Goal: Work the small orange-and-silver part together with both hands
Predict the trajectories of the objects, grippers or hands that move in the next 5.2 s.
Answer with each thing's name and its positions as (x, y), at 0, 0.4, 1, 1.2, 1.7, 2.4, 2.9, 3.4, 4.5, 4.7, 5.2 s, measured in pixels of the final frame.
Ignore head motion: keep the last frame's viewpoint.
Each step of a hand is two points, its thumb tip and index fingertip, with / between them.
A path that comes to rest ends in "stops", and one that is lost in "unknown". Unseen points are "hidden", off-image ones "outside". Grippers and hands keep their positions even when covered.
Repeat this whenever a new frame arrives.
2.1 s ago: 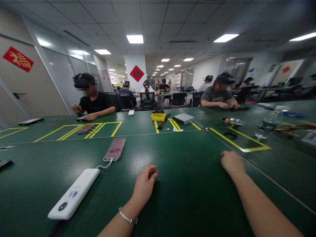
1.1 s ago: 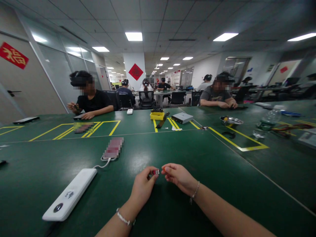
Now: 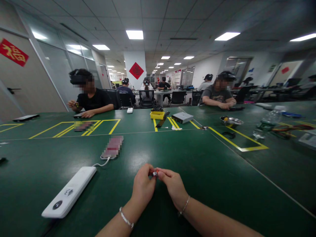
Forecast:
small dark-and-silver metal part: (155, 174) (154, 173) (164, 163) (190, 150) hidden hidden (249, 166) hidden hidden hidden (150, 168)
small orange plastic cap: (157, 171) (157, 171) (165, 166) (192, 151) hidden hidden (244, 164) (244, 164) (244, 164) (244, 164) hidden
left hand: (154, 175)/(155, 174) (154, 173)/(154, 172) (158, 177)/(159, 168) (152, 174)/(152, 164) (151, 174)/(153, 169) (153, 175)/(154, 167) (157, 179)/(158, 168) (158, 181)/(159, 170) (161, 182)/(159, 169) (162, 180)/(161, 173) (150, 167)/(153, 164)
right hand: (158, 172)/(156, 169) (159, 173)/(155, 169) (167, 162)/(166, 161) (192, 147)/(193, 147) (239, 159)/(238, 161) (229, 153)/(233, 150) (159, 184)/(154, 172) (233, 158)/(236, 157) (196, 155)/(195, 155) (162, 173)/(162, 173) (231, 156)/(234, 154)

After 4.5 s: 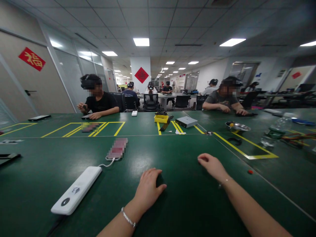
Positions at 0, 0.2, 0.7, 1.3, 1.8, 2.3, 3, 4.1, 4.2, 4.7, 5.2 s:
small dark-and-silver metal part: hidden hidden (153, 171) (157, 172) (157, 171) (157, 170) (160, 173) (162, 175) (162, 175) (197, 176) (231, 177)
small orange plastic cap: (250, 172) (250, 172) hidden hidden hidden (166, 172) (167, 172) (165, 171) (164, 172) (199, 173) (229, 174)
left hand: (164, 186)/(163, 172) (165, 184)/(165, 177) (154, 170)/(156, 167) (158, 174)/(155, 172) (155, 171)/(158, 174) (155, 169)/(158, 175) (159, 177)/(158, 171) (160, 178)/(160, 176) (162, 179)/(161, 175) (153, 173)/(153, 167) (154, 175)/(154, 172)
right hand: (201, 160)/(199, 160) (165, 176)/(165, 176) (237, 164)/(241, 161) (205, 162)/(203, 160) (167, 172)/(166, 171) (167, 172)/(168, 170) (167, 169)/(168, 173) (165, 175)/(162, 175) (164, 174)/(164, 175) (234, 163)/(234, 166) unknown

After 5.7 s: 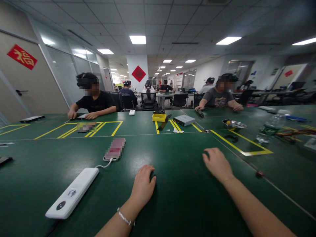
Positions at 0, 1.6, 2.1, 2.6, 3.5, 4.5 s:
small dark-and-silver metal part: (260, 174) hidden hidden hidden (154, 171) (159, 173)
left hand: (153, 177)/(155, 169) (159, 184)/(160, 172) (159, 184)/(160, 172) (159, 183)/(160, 173) (153, 174)/(155, 167) (158, 173)/(160, 174)

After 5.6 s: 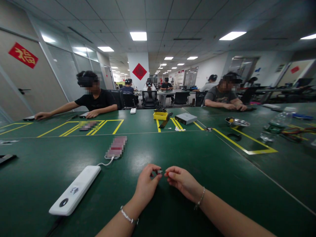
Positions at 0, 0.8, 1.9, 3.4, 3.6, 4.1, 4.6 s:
small dark-and-silver metal part: (159, 172) (162, 174) (162, 175) (162, 175) (166, 172) hidden hidden
right hand: (168, 174)/(167, 172) (167, 172)/(162, 170) (166, 174)/(161, 170) (165, 176)/(162, 172) (170, 168)/(168, 166) (251, 165)/(248, 168) (249, 161)/(254, 162)

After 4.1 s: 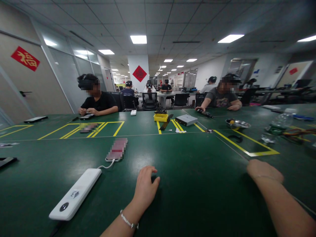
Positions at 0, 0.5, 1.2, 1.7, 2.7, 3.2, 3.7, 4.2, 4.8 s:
small dark-and-silver metal part: hidden hidden (262, 173) hidden hidden (161, 177) hidden hidden (157, 173)
left hand: (156, 178)/(157, 172) (157, 180)/(158, 175) (160, 181)/(164, 172) (160, 182)/(164, 173) (162, 184)/(165, 176) (162, 181)/(165, 177) (156, 172)/(158, 168) (155, 169)/(158, 170) (159, 176)/(160, 170)
right hand: (253, 167)/(250, 170) (251, 163)/(256, 164) (181, 174)/(177, 168) (253, 166)/(253, 166) (231, 159)/(230, 160) (173, 172)/(172, 170) (244, 166)/(240, 165) (243, 168)/(241, 170) (174, 168)/(174, 166)

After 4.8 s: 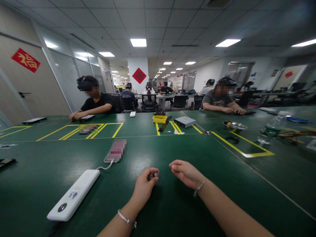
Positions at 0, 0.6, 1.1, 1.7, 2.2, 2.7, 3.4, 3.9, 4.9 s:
right hand: (172, 168)/(172, 167) (164, 173)/(165, 174) (165, 170)/(163, 170) (163, 173)/(161, 171) (165, 174)/(160, 172) (166, 182)/(158, 169) (166, 183)/(159, 170) (165, 176)/(162, 170) (230, 157)/(235, 156)

